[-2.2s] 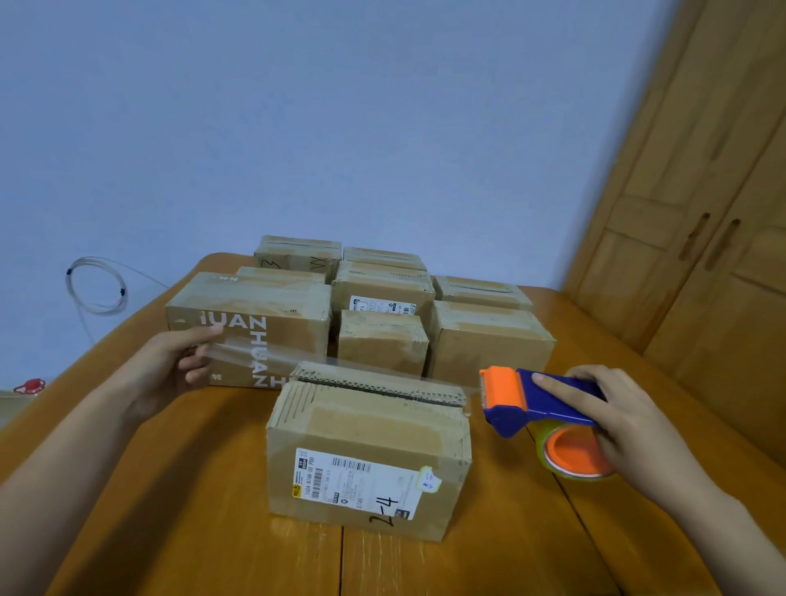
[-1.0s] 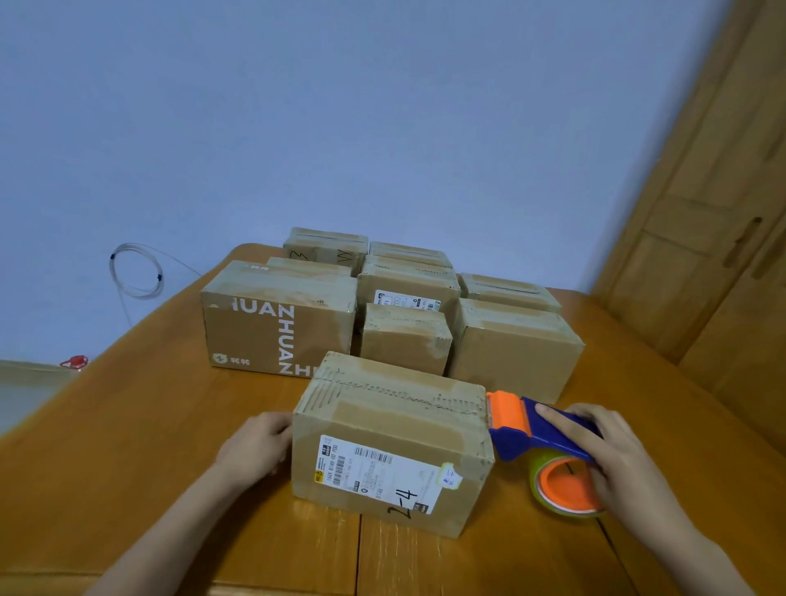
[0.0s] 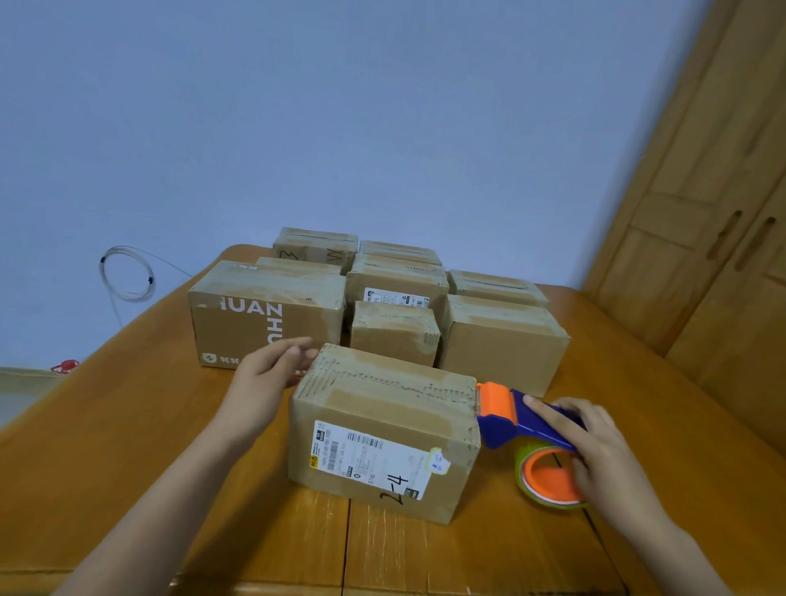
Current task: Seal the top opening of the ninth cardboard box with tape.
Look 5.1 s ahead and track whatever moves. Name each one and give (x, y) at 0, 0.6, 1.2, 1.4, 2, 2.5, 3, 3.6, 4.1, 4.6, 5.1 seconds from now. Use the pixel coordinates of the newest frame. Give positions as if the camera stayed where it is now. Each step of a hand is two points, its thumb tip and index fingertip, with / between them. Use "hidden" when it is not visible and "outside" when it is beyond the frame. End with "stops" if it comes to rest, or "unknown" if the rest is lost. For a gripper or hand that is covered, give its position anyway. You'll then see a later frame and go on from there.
cardboard box with white label marked 2-4: (383, 433) (355, 421) (359, 413) (366, 411) (378, 409) (377, 411) (361, 419) (359, 424) (378, 408) stops
blue and orange tape dispenser with tape roll: (534, 435) (500, 442) (501, 468) (510, 487) (487, 464) (477, 461) (549, 405) (503, 368) (497, 347) (469, 343) (480, 341)
left hand: (294, 344)/(314, 336) (443, 374)/(439, 340) (443, 377)/(440, 364) (442, 376)/(441, 364) (446, 380)/(446, 363) (449, 381)/(447, 367) (436, 372)/(408, 376) (376, 319)/(387, 350) (404, 313)/(419, 310) (394, 270)/(469, 329) (379, 254)/(473, 343)
right hand: (565, 472)/(532, 397) (517, 490)/(504, 405) (513, 563)/(498, 434) (540, 580)/(508, 450) (535, 526)/(494, 444) (491, 463)/(456, 414) (591, 423)/(550, 356) (537, 384)/(506, 318) (524, 366)/(494, 299) (501, 362)/(468, 296) (519, 365)/(482, 292)

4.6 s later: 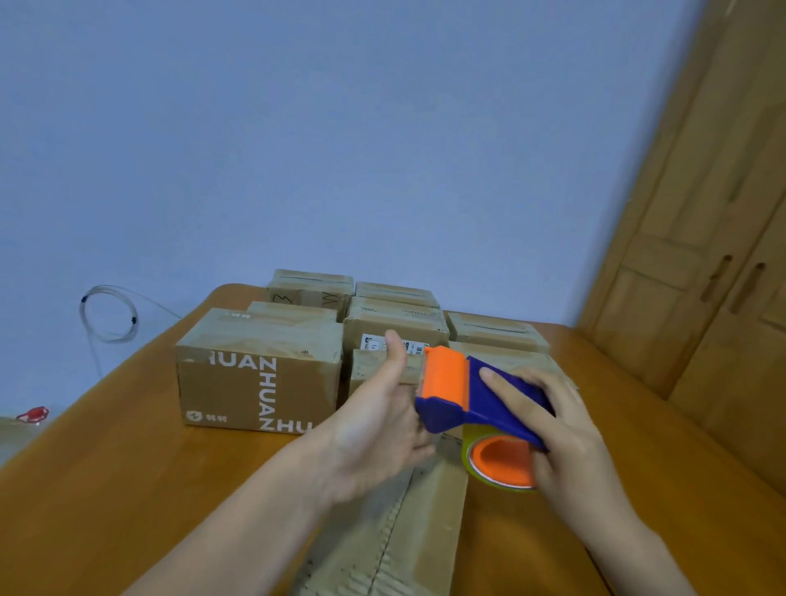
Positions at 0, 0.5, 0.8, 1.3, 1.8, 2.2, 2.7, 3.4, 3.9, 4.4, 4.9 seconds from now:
blue and orange tape dispenser with tape roll: (484, 410) (496, 409) (558, 395) (533, 403) (527, 403) (509, 415) (469, 437) (602, 397) (520, 385) (502, 389) (509, 382)
left hand: (405, 336)/(483, 394) (390, 321)/(491, 414) (339, 283)/(437, 357) (446, 353)/(472, 400) (452, 334)/(470, 396) (438, 378)/(445, 411) (408, 392)/(418, 425) (253, 315)/(260, 325) (418, 347)/(438, 375) (412, 322)/(465, 364) (376, 299)/(440, 363)
right hand: (517, 428)/(483, 361) (538, 434)/(499, 359) (593, 434)/(571, 347) (560, 435)/(547, 352) (569, 436)/(539, 353) (552, 446)/(521, 365) (501, 458)/(480, 390) (628, 416)/(593, 339) (569, 412)/(526, 339) (530, 394)/(509, 345) (534, 396)/(517, 340)

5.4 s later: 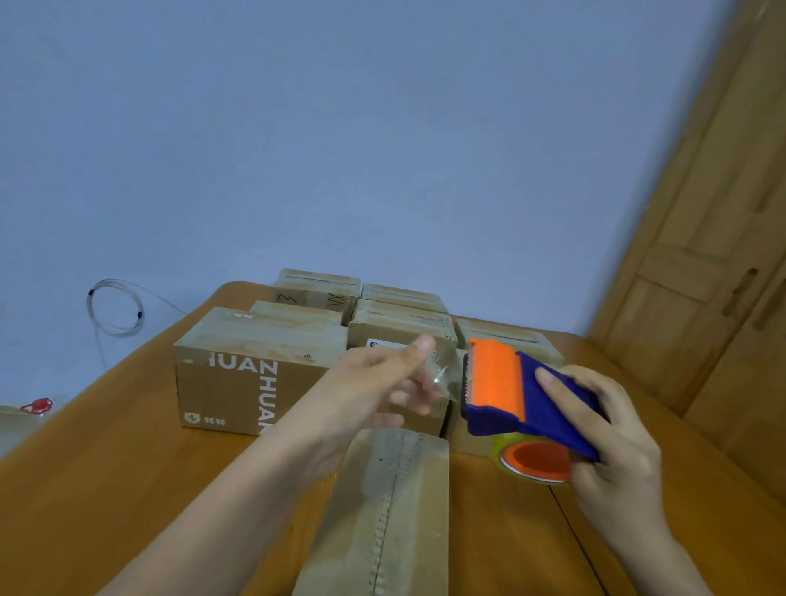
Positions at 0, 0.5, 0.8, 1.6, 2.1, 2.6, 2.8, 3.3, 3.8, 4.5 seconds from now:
cardboard box with white label marked 2-4: (383, 516) (383, 516) (383, 516) (383, 516) (383, 516) (383, 516) (383, 516) (383, 516) (383, 516) (304, 551)
blue and orange tape dispenser with tape roll: (526, 407) (500, 414) (494, 428) (575, 438) (588, 457) (583, 466) (580, 471) (518, 516) (500, 509) (439, 526)
left hand: (433, 340)/(441, 386) (423, 379)/(423, 400) (403, 394)/(407, 413) (302, 373)/(298, 394) (320, 385)/(307, 414) (322, 389)/(303, 412) (321, 389)/(303, 412) (350, 455)/(345, 483) (344, 462)/(344, 489) (422, 461)/(372, 371)
right hand: (567, 417)/(544, 362) (529, 423)/(512, 373) (515, 462)/(497, 388) (593, 468)/(575, 392) (612, 496)/(581, 402) (609, 505)/(575, 412) (604, 513)/(572, 416) (536, 579)/(509, 459) (526, 578)/(491, 461) outside/(445, 504)

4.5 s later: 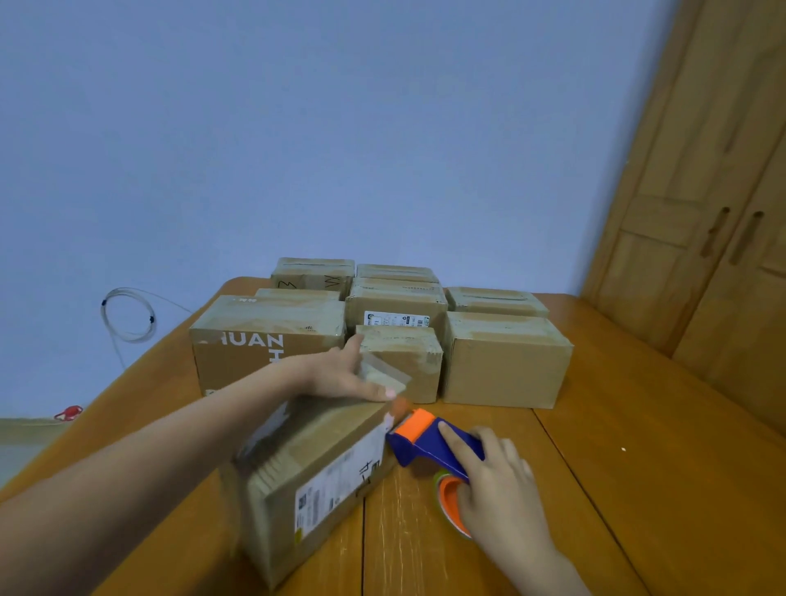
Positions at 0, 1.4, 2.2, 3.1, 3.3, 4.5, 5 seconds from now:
cardboard box with white label marked 2-4: (317, 467) (288, 465) (274, 453) stops
blue and orange tape dispenser with tape roll: (438, 457) (428, 439) (489, 463) stops
left hand: (413, 394)/(367, 333) (381, 406)/(372, 328) (379, 456)/(393, 354) (366, 390)/(372, 355) (367, 389)/(373, 358) (368, 393)/(374, 359) (368, 392)/(366, 345)
right hand: (447, 526)/(442, 439) (428, 413)/(413, 404) (494, 469)/(508, 438) (401, 406)/(379, 383) (395, 411)/(378, 384) (405, 409)/(376, 413) (391, 358)/(388, 348)

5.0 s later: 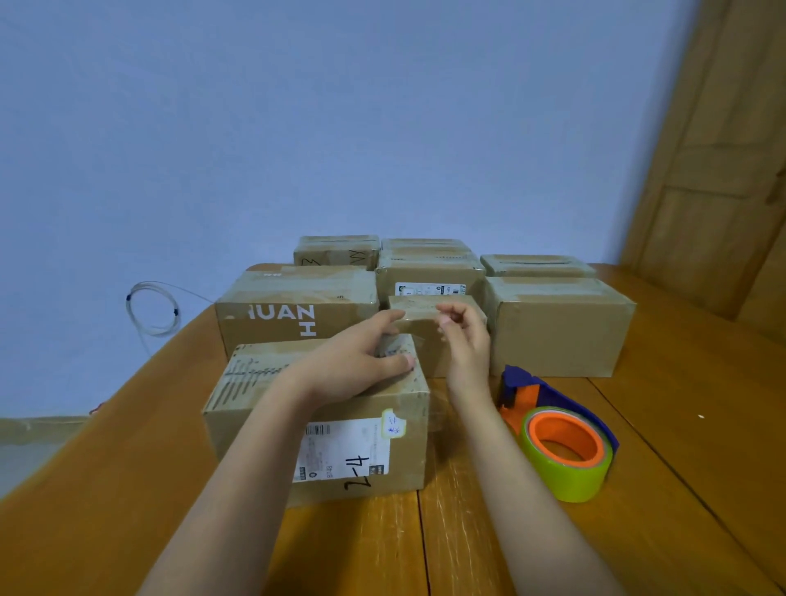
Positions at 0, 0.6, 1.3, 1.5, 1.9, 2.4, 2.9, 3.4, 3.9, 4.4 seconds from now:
right hand: (438, 318)/(432, 309) (414, 344)/(410, 347) (414, 345)/(405, 353) (415, 351)/(405, 364) (433, 384)/(411, 353) (462, 365)/(437, 350) (424, 371)/(407, 346) (434, 395)/(422, 392) (431, 378)/(420, 378) (425, 384)/(418, 357)

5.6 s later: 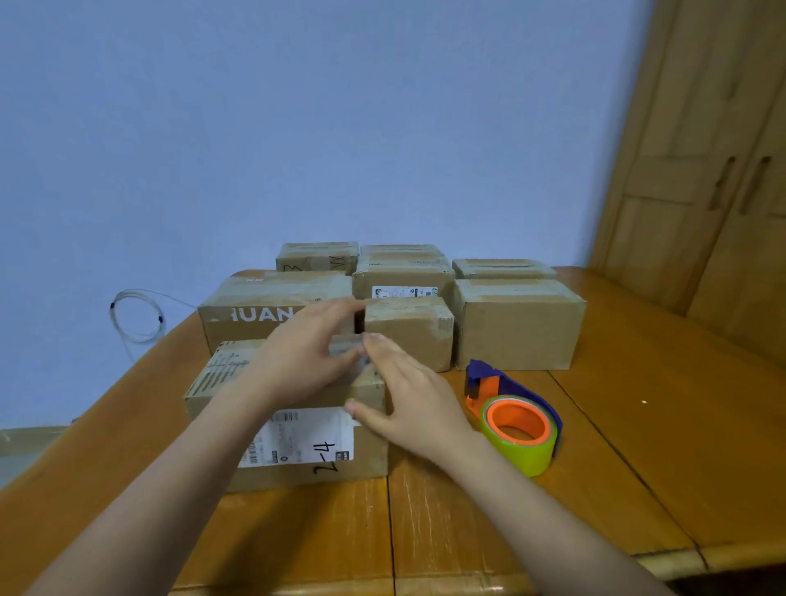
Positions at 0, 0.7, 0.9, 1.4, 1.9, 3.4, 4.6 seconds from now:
cardboard box with white label marked 2-4: (292, 414) (364, 448) (389, 459) (401, 456) (404, 449) (406, 436) (406, 436)
blue and orange tape dispenser with tape roll: (513, 418) (513, 418) (513, 418) (513, 418) (513, 418) (455, 281) (446, 279)
left hand: (370, 342)/(370, 291) (365, 408)/(392, 386) (391, 377)/(389, 388) (369, 397)/(375, 337) (414, 397)/(423, 342) (398, 260)/(411, 280) (374, 282)/(379, 297)
right hand: (342, 397)/(358, 326) (376, 326)/(370, 310) (354, 333)/(348, 304) (359, 411)/(356, 338) (457, 357)/(451, 307) (495, 278)/(449, 231) (479, 257)/(417, 224)

